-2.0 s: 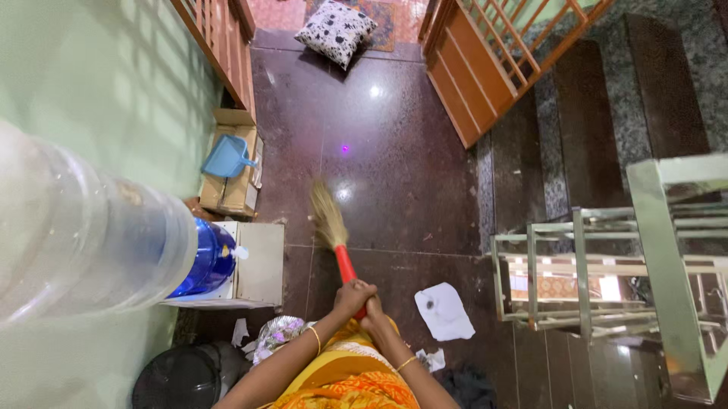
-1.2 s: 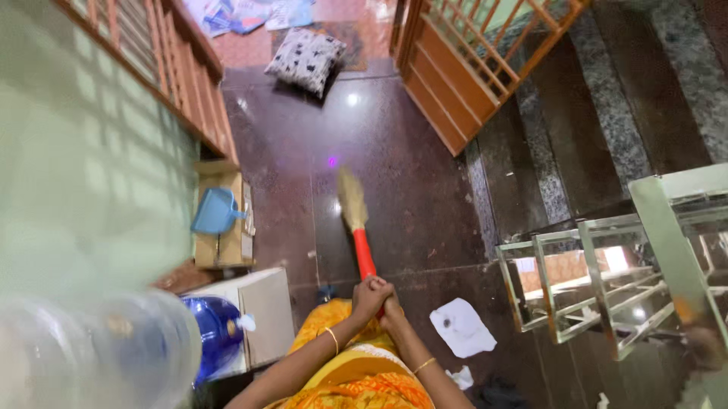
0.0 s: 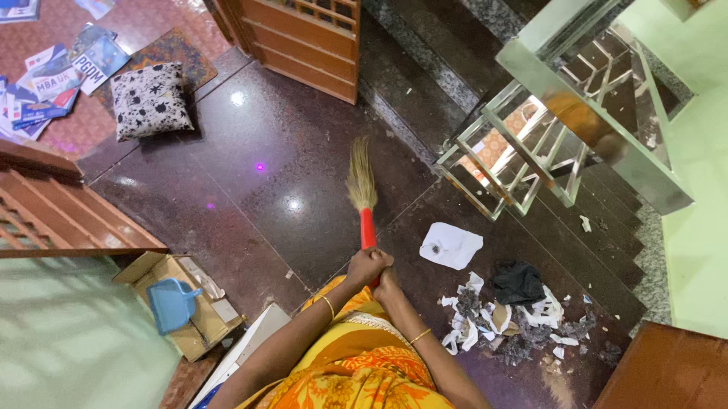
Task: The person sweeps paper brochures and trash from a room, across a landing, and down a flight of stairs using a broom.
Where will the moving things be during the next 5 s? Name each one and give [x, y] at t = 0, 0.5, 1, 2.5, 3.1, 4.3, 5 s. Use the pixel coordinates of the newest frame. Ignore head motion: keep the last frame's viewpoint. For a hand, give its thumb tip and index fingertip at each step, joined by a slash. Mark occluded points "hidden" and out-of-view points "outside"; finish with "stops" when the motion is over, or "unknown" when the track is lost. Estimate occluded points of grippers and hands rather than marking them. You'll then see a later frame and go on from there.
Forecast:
grass broom with red handle: [366, 212] [426, 218] [399, 226] [474, 363] [439, 355] [435, 365] [437, 408]
white paper sheet with dark smudge: [450, 245] [450, 245] [450, 245] [533, 322] [501, 286] stops
long white paper strip: hidden [442, 351] [442, 351] [442, 351] [436, 373] [480, 369] outside
left hand: [389, 261]/[382, 258] [418, 264]/[412, 258] [382, 280]/[375, 272] [408, 391]/[413, 383] [385, 346]/[389, 341] [385, 381]/[390, 369] outside/[398, 399]
right hand: [373, 277]/[373, 260] [410, 254]/[402, 252] [382, 267]/[378, 259] [407, 361]/[410, 358] [394, 332]/[392, 330] [395, 358]/[396, 356] [409, 395]/[409, 388]

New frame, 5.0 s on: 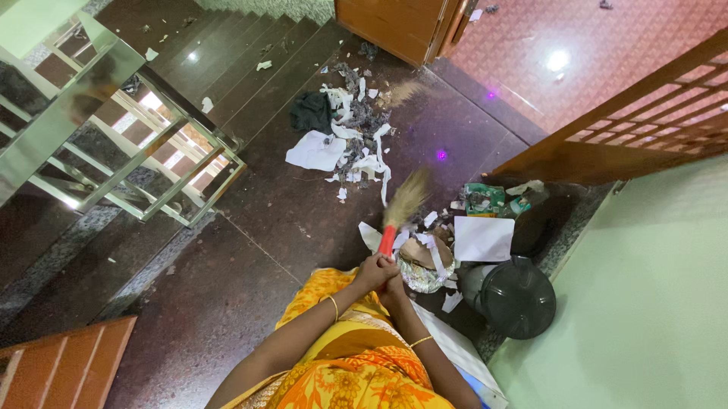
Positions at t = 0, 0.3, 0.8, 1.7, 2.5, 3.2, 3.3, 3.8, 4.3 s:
grass broom with red handle: [390, 228] [381, 183] [333, 194] [345, 175] [388, 147] [408, 156] [416, 147] [422, 156] [435, 84]
white paper sheet with dark smudge: [315, 151] [315, 151] [315, 151] [352, 109] [363, 92] stops
long white paper strip: [383, 173] [391, 197] [370, 155] [370, 155] [370, 155] [389, 140] [390, 136] [410, 104] [413, 41]
pile of torn paper scraps and dust: [358, 119] [358, 119] [358, 119] [342, 63] [356, 81] [392, 86] [396, 88] [403, 74] [400, 46]
left hand: [398, 269]/[390, 263] [398, 254]/[389, 242] [385, 234]/[381, 235] [375, 220]/[375, 219] [399, 207]/[401, 206] [431, 204]/[429, 204] [435, 206]/[433, 206] [428, 193]/[427, 193] [435, 155]/[434, 154]
right hand: [381, 256]/[378, 255] [381, 238]/[379, 236] [368, 232]/[364, 233] [371, 225]/[366, 222] [390, 206]/[388, 201] [417, 201]/[412, 197] [419, 200]/[415, 195] [411, 185]/[409, 181] [423, 150]/[422, 144]

